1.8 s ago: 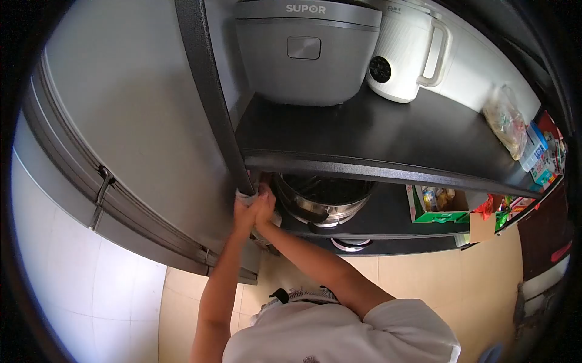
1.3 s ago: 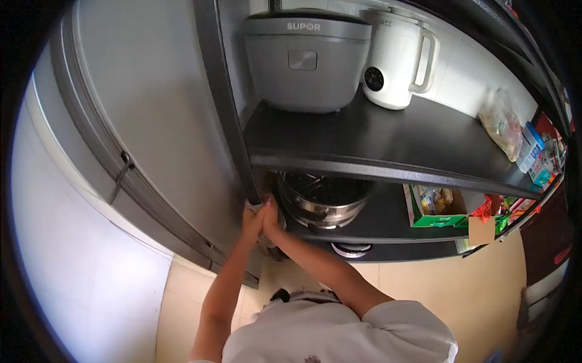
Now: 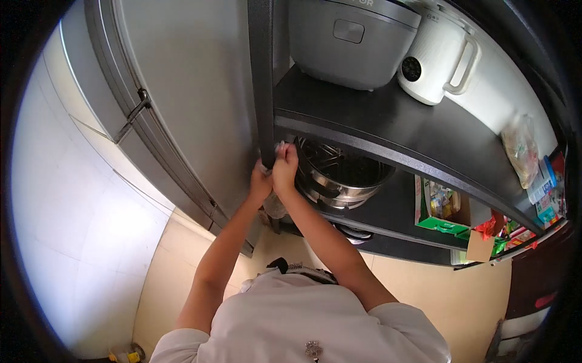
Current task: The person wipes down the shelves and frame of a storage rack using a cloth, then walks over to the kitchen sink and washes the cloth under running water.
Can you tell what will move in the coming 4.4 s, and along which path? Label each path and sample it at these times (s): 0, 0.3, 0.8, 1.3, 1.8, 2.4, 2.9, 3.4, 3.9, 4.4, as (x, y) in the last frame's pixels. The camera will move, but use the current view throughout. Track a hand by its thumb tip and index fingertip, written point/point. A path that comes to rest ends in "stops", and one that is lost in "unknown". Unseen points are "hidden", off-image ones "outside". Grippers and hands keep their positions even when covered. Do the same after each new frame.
gray cleaning cloth: (274, 201) (273, 196) (275, 206) (276, 204) (283, 227) (288, 218) (328, 231) (293, 249) (267, 217) (323, 239)
left hand: (281, 164)/(273, 150) (281, 160)/(270, 146) (278, 195)/(274, 185) (253, 222)/(251, 216) (278, 221)/(272, 224) (288, 222)/(282, 217) (348, 232)/(347, 225) (276, 245)/(270, 233) (269, 226)/(266, 217) (314, 233)/(310, 219)
right hand: (282, 146)/(277, 147) (278, 140)/(274, 134) (280, 177)/(278, 173) (282, 216)/(283, 213) (292, 231)/(294, 230) (300, 224)/(300, 220) (357, 232)/(352, 234) (314, 235)/(311, 236) (282, 218)/(279, 217) (317, 230)/(322, 222)

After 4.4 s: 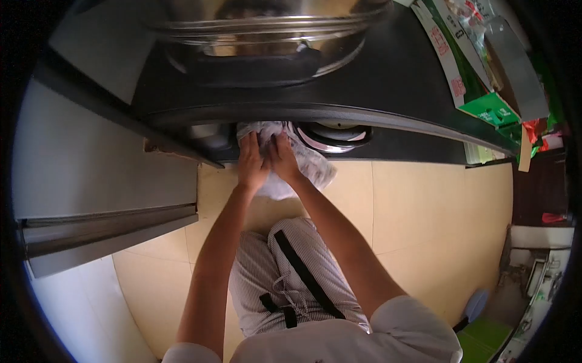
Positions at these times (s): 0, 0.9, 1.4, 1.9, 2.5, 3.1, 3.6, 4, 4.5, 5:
gray cleaning cloth: (286, 162) (286, 151) (274, 148) (289, 159) (398, 147) (380, 144) (384, 128) (387, 115) (378, 126) (384, 144)
left hand: (266, 155)/(252, 132) (263, 153)/(256, 137) (257, 133)/(251, 119) (282, 174)/(273, 156) (389, 152)/(385, 136) (386, 125)/(384, 117) (370, 150)/(370, 137) (377, 128)/(380, 115) (377, 105)/(378, 98) (377, 145)/(378, 133)
right hand: (270, 148)/(275, 130) (265, 152)/(268, 135) (260, 135)/(262, 120) (291, 175)/(288, 159) (392, 154)/(398, 142) (376, 123)/(382, 115) (376, 155)/(380, 142) (378, 127)/(381, 115) (373, 103)/(379, 93) (373, 148)/(378, 132)

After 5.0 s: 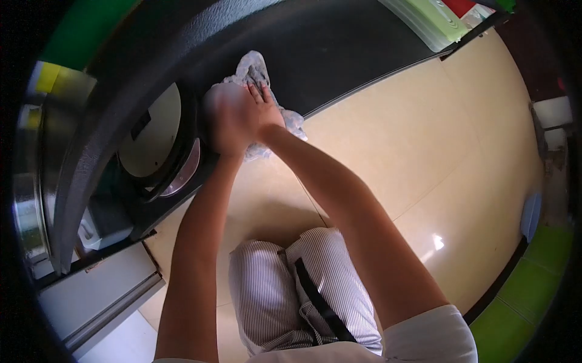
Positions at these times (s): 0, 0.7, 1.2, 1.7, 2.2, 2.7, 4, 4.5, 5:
gray cleaning cloth: (257, 102) (260, 84) (259, 105) (255, 99) (235, 69) (238, 85) (294, 74) (287, 71) (275, 64)
left hand: (248, 109)/(236, 97) (226, 58)/(220, 50) (247, 126)/(236, 112) (258, 121)/(246, 101) (234, 76)/(219, 65) (232, 78)/(221, 65) (296, 97)/(290, 75) (285, 78)/(283, 59) (271, 66)/(268, 48)
right hand: (243, 118)/(237, 94) (231, 54)/(234, 45) (250, 118)/(251, 95) (258, 124)/(257, 100) (230, 75)/(229, 59) (233, 78)/(231, 63) (299, 85)/(304, 68) (291, 66)/(293, 50) (275, 55)/(280, 41)

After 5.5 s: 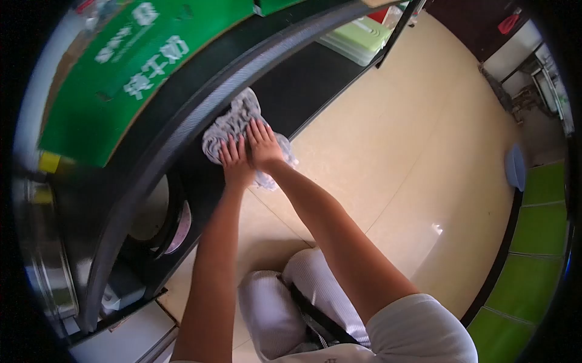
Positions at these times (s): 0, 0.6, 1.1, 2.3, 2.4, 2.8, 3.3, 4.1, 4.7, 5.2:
gray cleaning cloth: (244, 133) (237, 126) (321, 65) (292, 45) (295, 46) (280, 87) (263, 67) (320, 65) (328, 58) (340, 54)
left hand: (250, 154)/(241, 137) (256, 158)/(242, 137) (332, 81)/(325, 64) (286, 54)/(282, 42) (289, 53)/(282, 42) (286, 105)/(270, 93) unknown
right hand: (250, 145)/(250, 126) (254, 143)/(250, 121) (328, 65)/(324, 54) (289, 41)/(286, 34) (290, 45)/(288, 36) (278, 98)/(269, 87) (256, 68)/(253, 57) (322, 64)/(318, 51) (330, 62)/(326, 51) (353, 58)/(344, 48)

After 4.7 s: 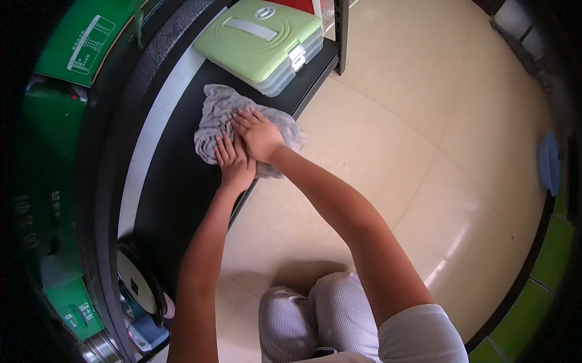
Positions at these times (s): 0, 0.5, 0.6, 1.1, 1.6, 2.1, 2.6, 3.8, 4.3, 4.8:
gray cleaning cloth: (241, 127) (252, 117) (251, 115) (271, 101) (310, 65) (219, 203) (208, 174) (288, 266) (475, 332) hidden
left hand: (255, 152)/(235, 131) (296, 136)/(259, 112) (298, 137)/(261, 111) (307, 145)/(291, 100) (316, 105)/(297, 73) (209, 236)/(187, 223) (183, 162)/(165, 162) (241, 255)/(256, 242) (453, 361)/(462, 326) unknown
right hand: (242, 137)/(235, 120) (273, 113)/(255, 107) (266, 114)/(253, 106) (306, 92)/(291, 85) (303, 67)/(307, 53) (206, 235)/(195, 213) (188, 171)/(183, 156) (291, 242)/(287, 240) unknown

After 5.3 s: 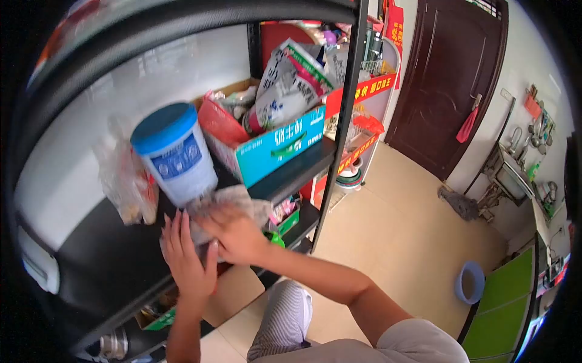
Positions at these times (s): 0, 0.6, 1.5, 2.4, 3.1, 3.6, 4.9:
gray cleaning cloth: (223, 216) (279, 289) (537, 230) (531, 169) (529, 146) (520, 152) (518, 152)
left hand: (211, 244)/(183, 214) (273, 288)/(271, 237) (536, 222)/(532, 231) (529, 164)/(529, 169) (525, 138)/(525, 140) (520, 149)/(519, 151) (515, 144)/(513, 146)
right hand: (216, 241)/(201, 217) (272, 291)/(266, 263) (542, 237)/(537, 234) (535, 165)/(529, 175) (533, 154)/(532, 154) (527, 154)/(527, 151) (521, 157)/(519, 157)

